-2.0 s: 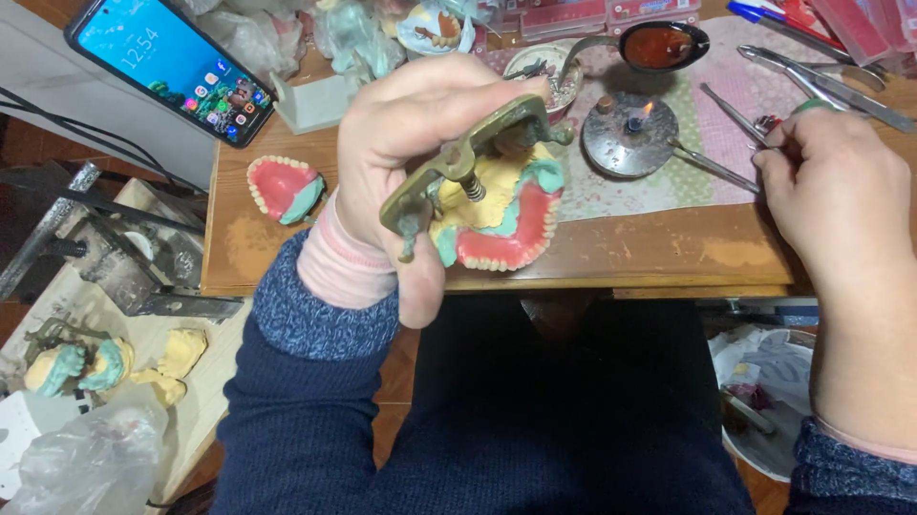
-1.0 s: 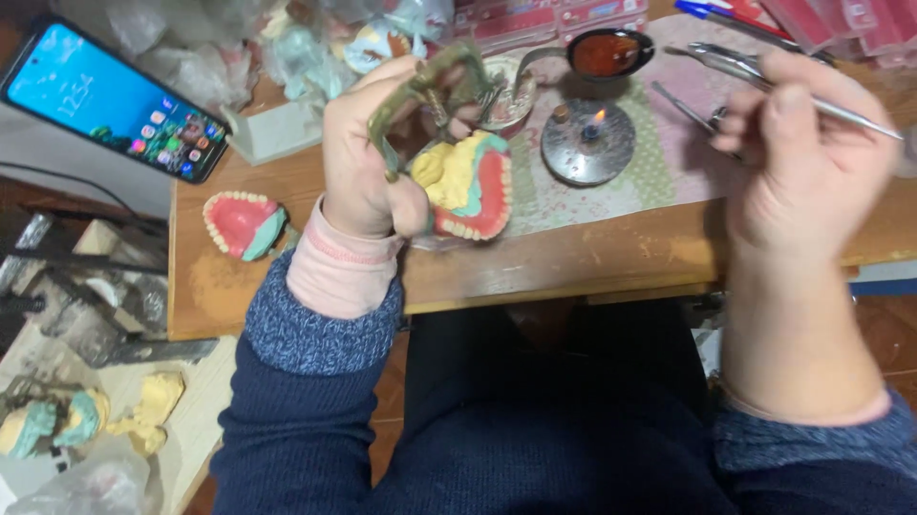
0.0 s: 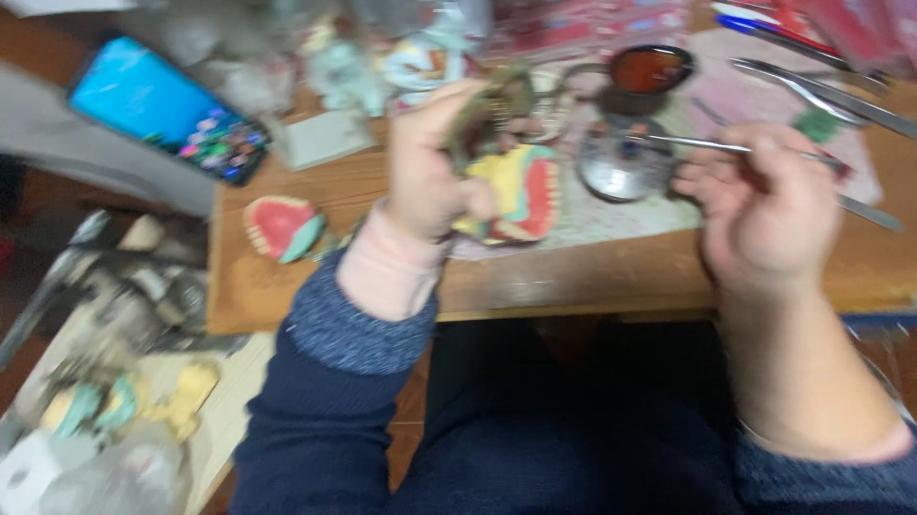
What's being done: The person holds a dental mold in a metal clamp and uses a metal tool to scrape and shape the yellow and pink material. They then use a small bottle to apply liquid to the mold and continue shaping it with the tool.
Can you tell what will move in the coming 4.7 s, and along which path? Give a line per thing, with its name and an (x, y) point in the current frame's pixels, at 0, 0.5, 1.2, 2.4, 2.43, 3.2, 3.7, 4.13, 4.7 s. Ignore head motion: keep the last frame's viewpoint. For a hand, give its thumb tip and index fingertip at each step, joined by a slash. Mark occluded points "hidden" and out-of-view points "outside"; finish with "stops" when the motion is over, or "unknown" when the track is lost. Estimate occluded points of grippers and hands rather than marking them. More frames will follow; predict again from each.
brass dental articulator with yellow and pink denture mold: (502, 164) (511, 176) (512, 167) (518, 155) (522, 155) (525, 150) (526, 155) (525, 154) (518, 153)
metal wax spatula: (734, 149) (729, 165) (659, 256) (776, 125) (776, 115) (671, 241) (662, 245) (651, 267) (648, 274)
left hand: (487, 216)/(520, 91) (515, 219)/(514, 77) (487, 245)/(519, 90) (491, 206)/(518, 125) (492, 207)/(518, 125) (502, 214)/(525, 131) (495, 214)/(537, 118) (494, 210)/(533, 107) (485, 193)/(519, 87)
right hand: (769, 150)/(737, 148) (775, 170)/(741, 186) (684, 263)/(651, 257) (810, 110)/(770, 118) (810, 105)/(769, 111) (692, 241)/(652, 246) (672, 248)/(639, 243) (665, 286)/(627, 255) (656, 297)/(625, 264)

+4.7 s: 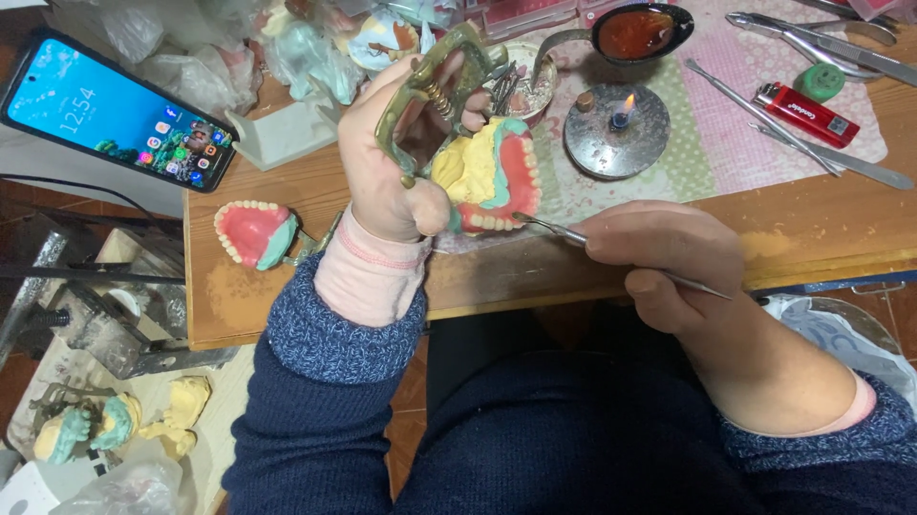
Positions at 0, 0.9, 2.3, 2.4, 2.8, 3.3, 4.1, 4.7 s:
brass dental articulator with yellow and pink denture mold: (461, 139) (468, 144) (453, 140) (450, 143) (449, 153) (454, 150) (461, 145) (464, 146)
metal wax spatula: (623, 255) (615, 231) (714, 132) (715, 136) (722, 137) (721, 139) stops
left hand: (416, 196)/(462, 59) (445, 214)/(479, 113) (404, 193)/(438, 38) (397, 152)/(435, 51) (386, 227)/(409, 70) (399, 212)/(427, 60) (412, 223)/(447, 59) (424, 220)/(461, 69)
right hand: (631, 281)/(598, 246) (617, 244)/(595, 224) (750, 111)/(705, 124) (744, 112)/(701, 125) (752, 112)/(707, 127) (749, 116)/(705, 131) stops

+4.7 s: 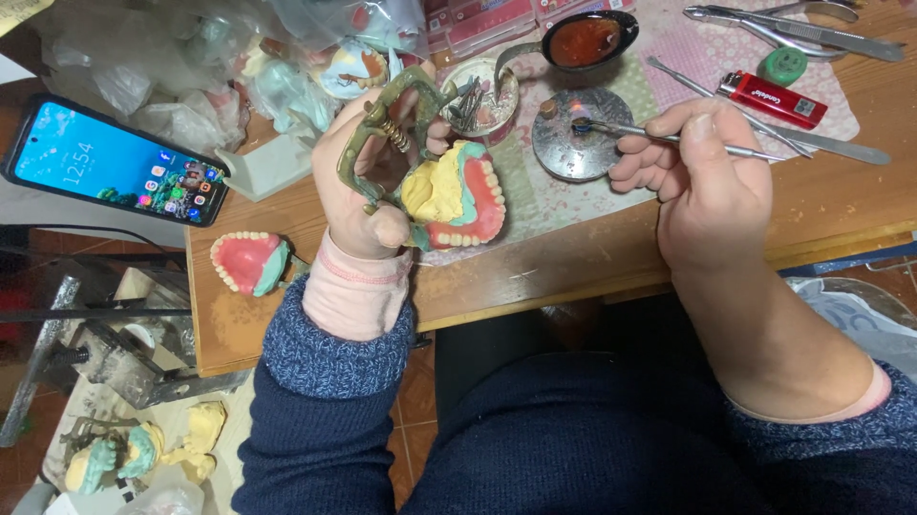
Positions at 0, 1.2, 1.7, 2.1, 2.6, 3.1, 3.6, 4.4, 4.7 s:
metal wax spatula: (683, 140) (682, 139) (679, 143) (595, 234) (575, 233) (572, 241) (583, 235) (593, 240) (596, 240)
left hand: (387, 243)/(421, 93) (382, 243)/(420, 88) (394, 241)/(438, 135) (450, 244)/(445, 102) (454, 246)/(432, 93) (455, 244)/(432, 91) (441, 248)/(432, 93) (405, 247)/(436, 133) (398, 249)/(432, 137)
right hand: (708, 115)/(667, 134) (710, 114)/(668, 134) (706, 127)/(665, 136) (594, 243)/(569, 234) (569, 243)/(553, 228) (564, 254)/(546, 235) (577, 245)/(558, 233) (590, 247)/(570, 235) (595, 247)/(573, 236)

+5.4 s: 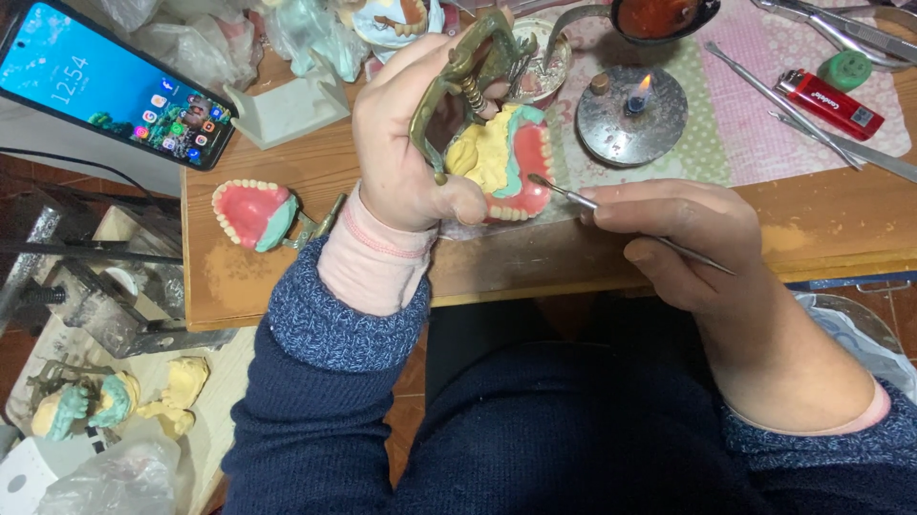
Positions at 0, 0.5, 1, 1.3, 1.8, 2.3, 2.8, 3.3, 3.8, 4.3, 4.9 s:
metal wax spatula: (632, 225) (624, 232) (640, 228) (647, 233) (790, 49) (810, 108) (676, 194) (684, 211) (688, 202) (700, 193) (694, 184)
left hand: (469, 228)/(491, 50) (473, 237)/(493, 31) (464, 233)/(484, 29) (464, 239)/(491, 36) (477, 246)/(464, 22) (496, 283)/(457, 54) (534, 245)/(464, 60) (520, 153)/(456, 57) (504, 138)/(442, 52) (481, 278)/(441, 39) (470, 265)/(453, 22)
right hand: (621, 248)/(604, 214) (613, 257)/(599, 220) (631, 248)/(614, 218) (642, 254)/(619, 222) (805, 35)/(768, 54) (840, 97)/(775, 105) (674, 196)/(649, 186) (684, 226)/(657, 202) (687, 214)/(669, 194) (707, 208)/(676, 183) (715, 202)/(673, 181)

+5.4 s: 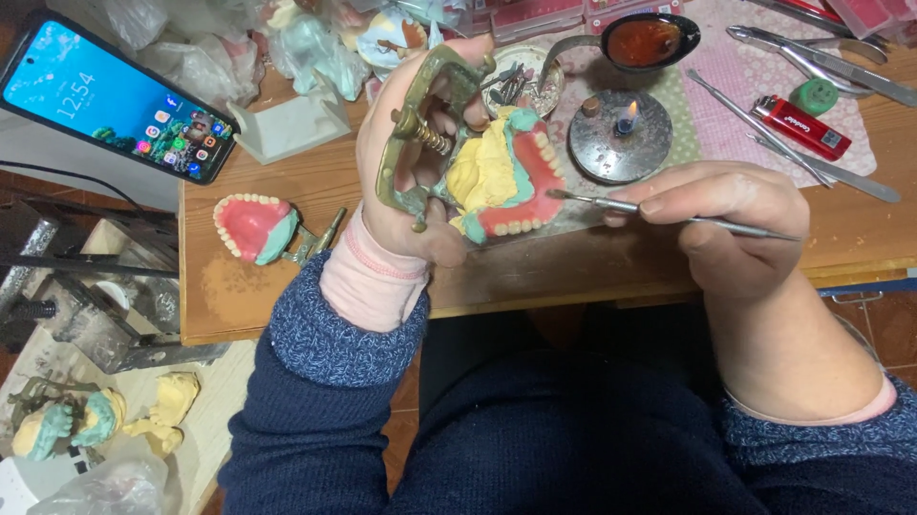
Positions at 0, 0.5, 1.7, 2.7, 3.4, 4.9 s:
brass dental articulator with yellow and pink denture mold: (468, 153) (470, 153) (491, 162) (498, 156) (465, 159) (480, 139)
metal wax spatula: (673, 216) (653, 233) (771, 85) (800, 117) (731, 122) (739, 113)
left hand: (439, 274)/(470, 46) (442, 269)/(475, 41) (516, 281)/(471, 80) (551, 275)/(468, 93) (472, 276)/(416, 72) (443, 183)/(468, 44)
right hand: (689, 228)/(654, 210) (663, 258)/(637, 227) (795, 68)/(762, 76) (799, 94)/(768, 101) (734, 103)/(706, 109) (762, 93)/(719, 124)

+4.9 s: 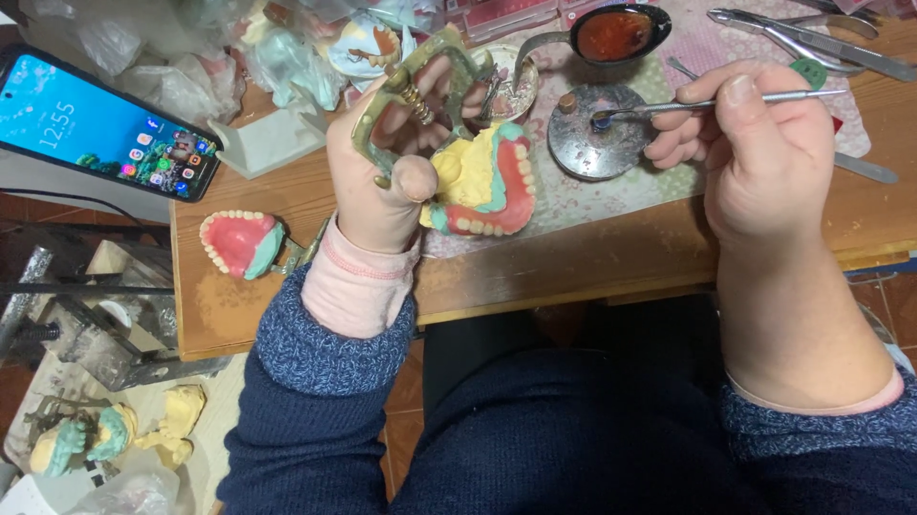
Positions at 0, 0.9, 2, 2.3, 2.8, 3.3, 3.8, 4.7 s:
brass dental articulator with yellow and pink denture mold: (451, 147) (448, 169) (447, 182) (444, 181) (443, 185) (445, 184) (444, 181) (441, 174)
metal wax spatula: (719, 103) (646, 215) (626, 222) (625, 223) (629, 222) (632, 221) (634, 217) (644, 222)
left hand: (411, 196)/(436, 50) (402, 224)/(448, 71) (403, 227)/(440, 78) (396, 224)/(438, 63) (398, 235)/(444, 73) (402, 228)/(440, 66) (400, 221)/(438, 65) (411, 203)/(430, 73)
right hand: (741, 82)/(700, 115) (662, 204)/(627, 211) (641, 214)/(610, 227) (638, 214)/(608, 227) (642, 211)/(614, 228) (648, 210)/(616, 223) (655, 205)/(621, 220) (657, 221)/(631, 223)

